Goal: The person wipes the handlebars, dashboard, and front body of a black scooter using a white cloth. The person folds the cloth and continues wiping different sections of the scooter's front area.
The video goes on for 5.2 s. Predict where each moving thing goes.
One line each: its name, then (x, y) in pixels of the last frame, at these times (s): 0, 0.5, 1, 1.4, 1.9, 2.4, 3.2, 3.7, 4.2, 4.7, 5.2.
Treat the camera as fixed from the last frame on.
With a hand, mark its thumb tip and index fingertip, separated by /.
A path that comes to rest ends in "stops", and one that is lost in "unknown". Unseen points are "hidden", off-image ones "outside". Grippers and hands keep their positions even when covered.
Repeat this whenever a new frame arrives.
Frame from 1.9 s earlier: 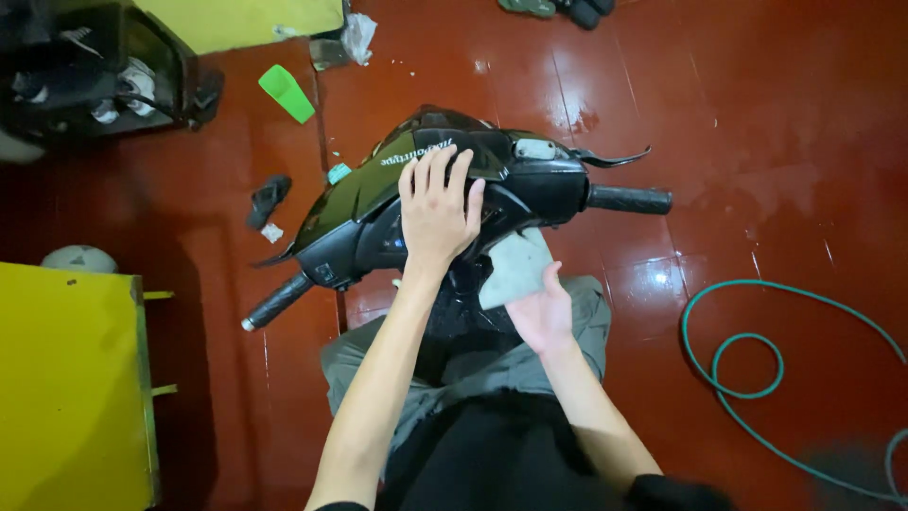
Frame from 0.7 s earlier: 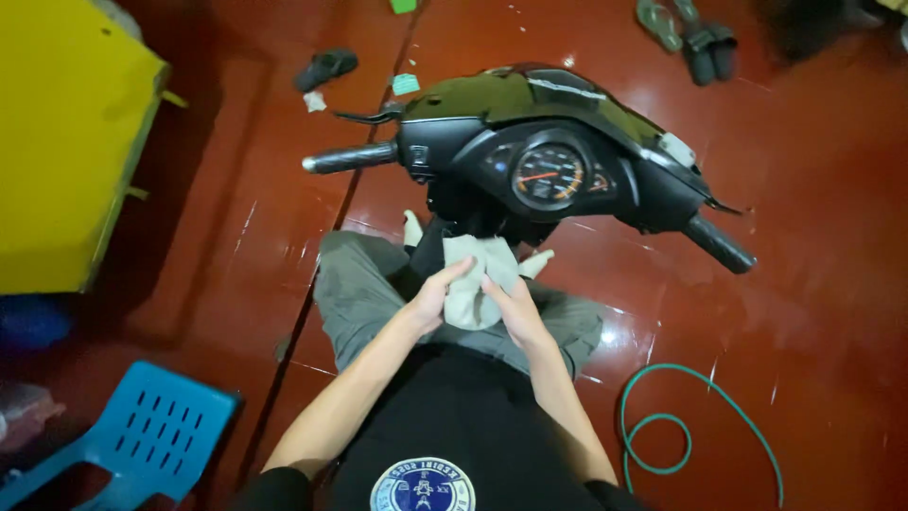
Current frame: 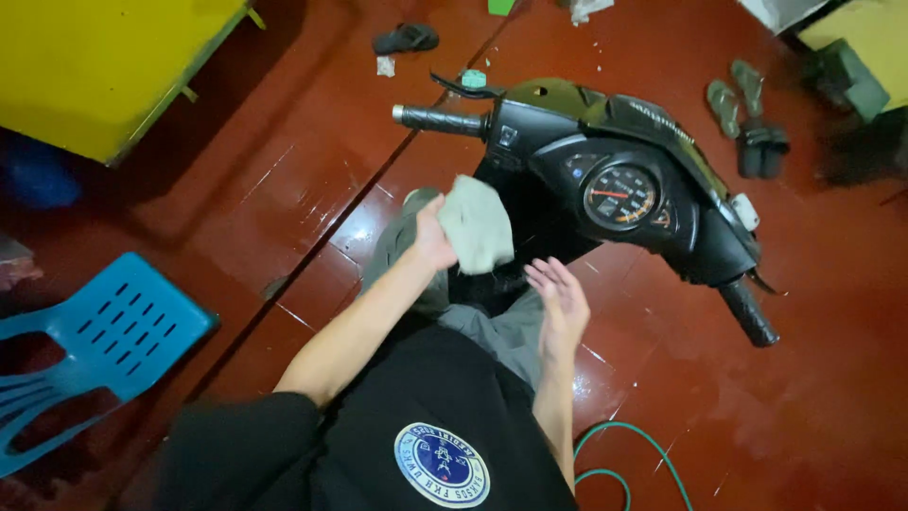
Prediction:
white cloth: (477, 224) (497, 167) (454, 164) (464, 132) (463, 111) (397, 122) (476, 90) (474, 90) (521, 193) (517, 221) (521, 236)
left hand: (448, 178)/(469, 184) (467, 117)/(480, 130) (423, 130)/(451, 123) (463, 95)/(473, 81) (453, 95)/(464, 77) (361, 100)/(389, 83) (444, 66)/(480, 65) (451, 94)/(472, 98) (503, 151)/(530, 153) (489, 186)/(523, 194) (505, 194)/(534, 209)
right hand: (547, 284)/(553, 260) (681, 205)/(701, 183) (628, 181)/(658, 152) (625, 190)/(657, 155) stops

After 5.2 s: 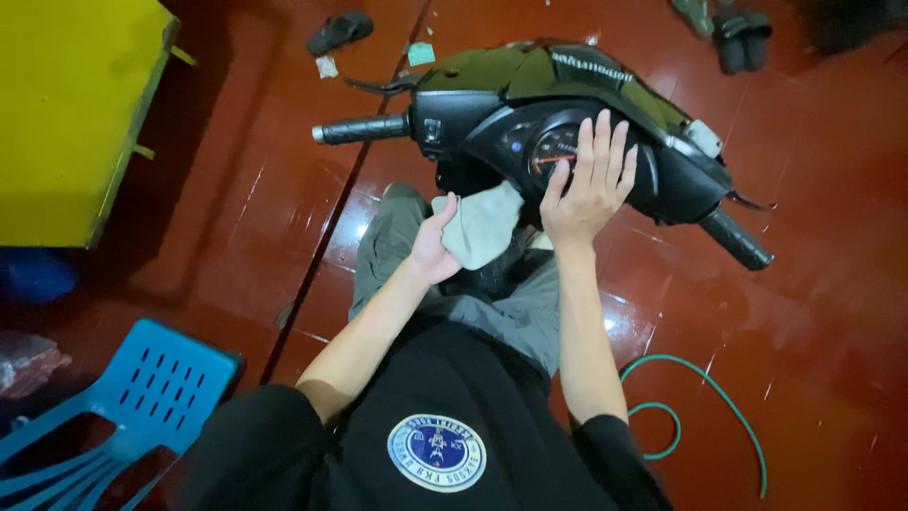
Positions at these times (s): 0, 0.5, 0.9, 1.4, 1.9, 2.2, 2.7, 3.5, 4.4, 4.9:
white cloth: (481, 226) (480, 253) (520, 236) (530, 271) (513, 274) (530, 246) (564, 131) (529, 134) (532, 186) (574, 156)
left hand: (453, 188)/(488, 194) (503, 260)/(496, 245) (532, 261)/(523, 220) (497, 257)/(486, 219) (483, 277)/(487, 266) (488, 224)/(495, 201) (527, 177)/(529, 134) (527, 200)/(521, 151) (526, 227)/(527, 182) (569, 194)/(588, 147)
right hand: (560, 156)/(583, 118) (525, 264)/(496, 251) (535, 256)/(544, 252) (530, 280)/(532, 266) (538, 289)/(532, 264) (587, 241)/(589, 224) (523, 182)/(558, 147) (524, 160)/(542, 116) (533, 224)/(562, 191) (579, 181)/(619, 149)

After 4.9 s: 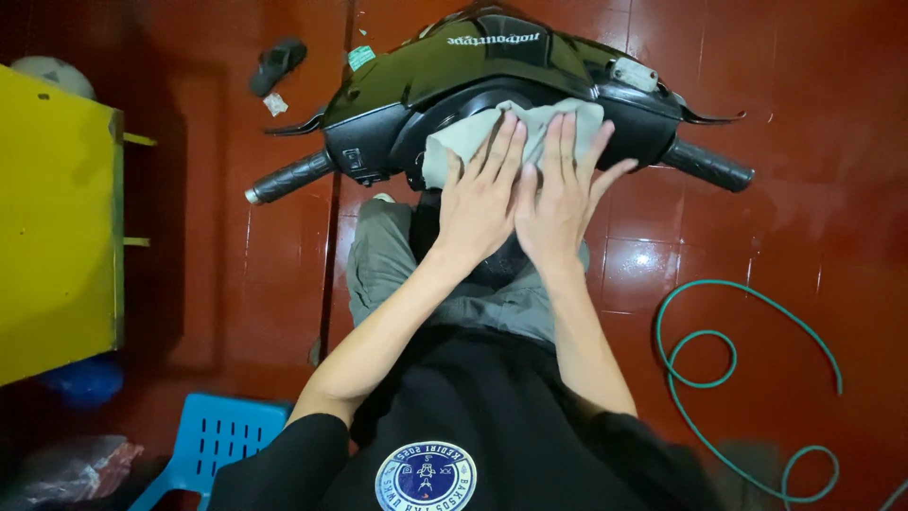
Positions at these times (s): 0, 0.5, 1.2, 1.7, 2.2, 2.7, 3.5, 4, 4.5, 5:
white cloth: (514, 136) (506, 169) (522, 136) (521, 160) (518, 165) (528, 167) (514, 229) (527, 247) (495, 209) (565, 236)
left hand: (523, 176)/(524, 123) (519, 220)/(517, 171) (532, 187)/(534, 130) (515, 234)/(520, 171) (487, 204)/(499, 173) (494, 174)/(488, 162) (526, 286)/(536, 277) (438, 99)/(426, 58) (444, 101)/(418, 66) (454, 98)/(422, 67)
right hand: (528, 159)/(556, 115) (514, 211)/(540, 166) (525, 166)/(567, 116) (517, 199)/(556, 149) (517, 202)/(556, 156) (514, 208)/(557, 159) (574, 244)/(528, 223) (550, 240)/(530, 228) (533, 182)/(509, 166) (616, 225)/(591, 208)

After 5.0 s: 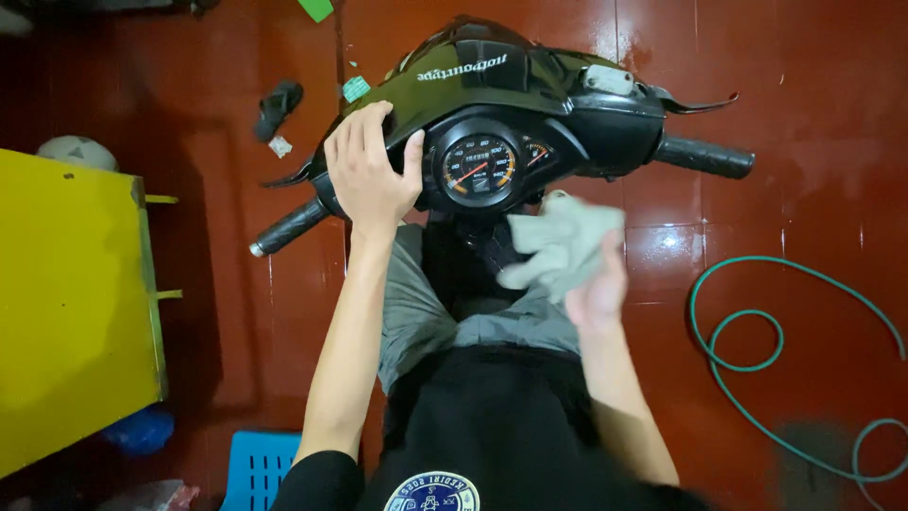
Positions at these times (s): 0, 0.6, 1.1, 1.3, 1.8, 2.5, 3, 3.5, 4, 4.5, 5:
white cloth: (563, 244) (535, 157) (562, 247) (693, 201) (516, 243) (608, 194) (431, 193) (481, 251) (347, 213) (484, 232) (413, 210)
left hand: (426, 130)/(390, 105) (418, 130)/(387, 103) (418, 128)/(388, 103) (419, 128)/(387, 102) (420, 141)/(387, 108) (337, 171)/(294, 121) (327, 173)/(297, 141) (323, 179)/(295, 155) (317, 168)/(299, 158) (317, 181)/(301, 162) (313, 175)/(299, 157)
right hand: (613, 227)/(586, 212) (538, 198)/(517, 137) (599, 247)/(595, 241) (691, 220)/(699, 205) (530, 262)/(519, 209) (594, 222)/(614, 202) (419, 247)/(382, 205) (520, 237)/(504, 219) (365, 246)/(347, 190) (501, 252)/(497, 223) (408, 253)/(405, 244)

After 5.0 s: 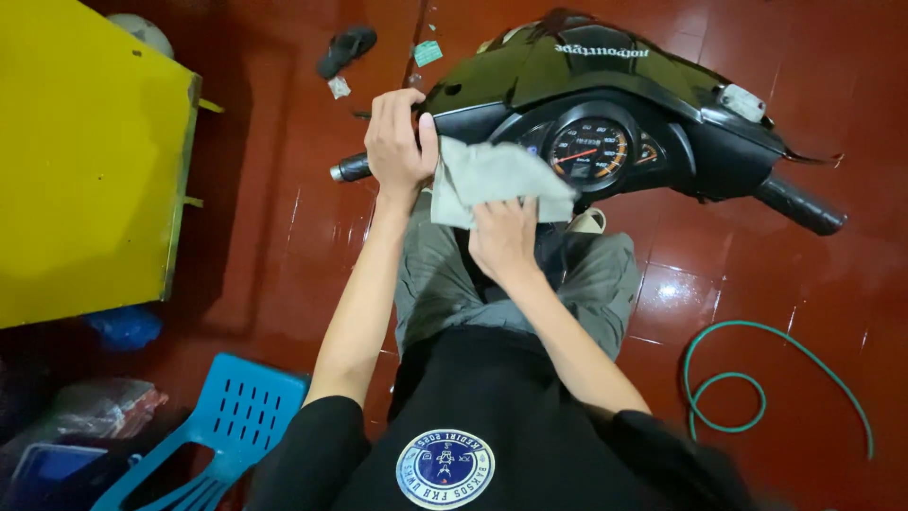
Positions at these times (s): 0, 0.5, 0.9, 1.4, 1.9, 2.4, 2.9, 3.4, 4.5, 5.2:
white cloth: (497, 182) (512, 206) (532, 200) (780, 235) (550, 231) (542, 260) (492, 278) (522, 252) (541, 259) (535, 247)
left hand: (428, 117)/(422, 96) (425, 117)/(426, 100) (427, 116)/(428, 100) (427, 120)/(426, 102) (450, 215)/(441, 184) (473, 226)/(524, 238) (423, 253)/(486, 250) (476, 247)/(497, 244) (541, 272)/(543, 254) (508, 252)/(528, 256)
right hand: (478, 222)/(478, 212) (567, 192)/(544, 173) (570, 189)/(548, 172) (828, 285)/(827, 218) (538, 247)/(536, 227) (590, 234)/(567, 222) (518, 251)/(515, 251) (563, 235)/(548, 233) (567, 273)/(571, 252) (585, 259)/(575, 257)

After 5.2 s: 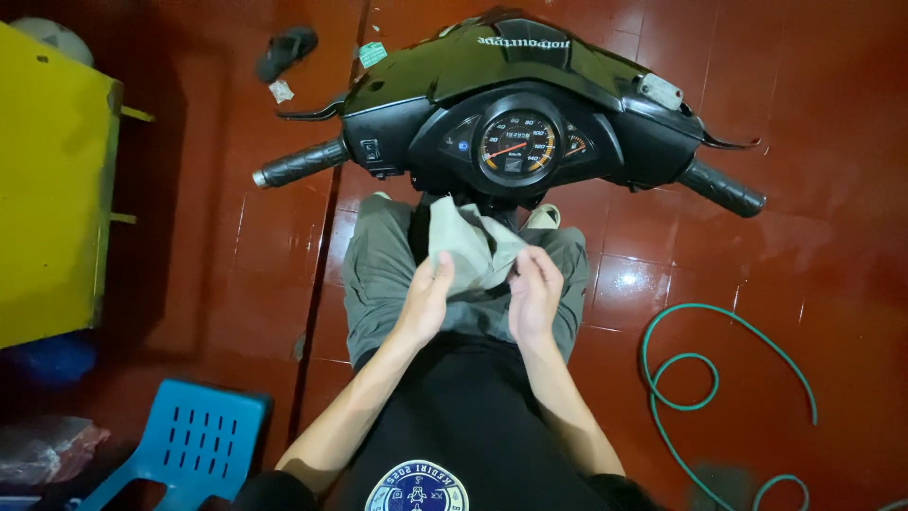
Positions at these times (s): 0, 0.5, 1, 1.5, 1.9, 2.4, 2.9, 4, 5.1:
white cloth: (472, 246) (497, 235) (488, 237) (485, 228) (486, 251) (490, 278) (491, 271) (474, 198) (514, 258)
left hand: (443, 252)/(468, 256) (488, 258)/(486, 232) (491, 269)/(501, 252) (466, 240)/(479, 242) (464, 258)/(476, 249) (445, 271)/(452, 282) (441, 266)/(440, 289) (434, 145)/(460, 140) (539, 265)/(516, 249)
right hand: (523, 255)/(513, 253) (510, 242)/(509, 245) (497, 252)/(499, 225) (470, 275)/(467, 244) (511, 250)/(507, 243) (525, 273)/(538, 270) (546, 268)/(550, 270) (582, 115)/(619, 78) (548, 272)/(519, 252)

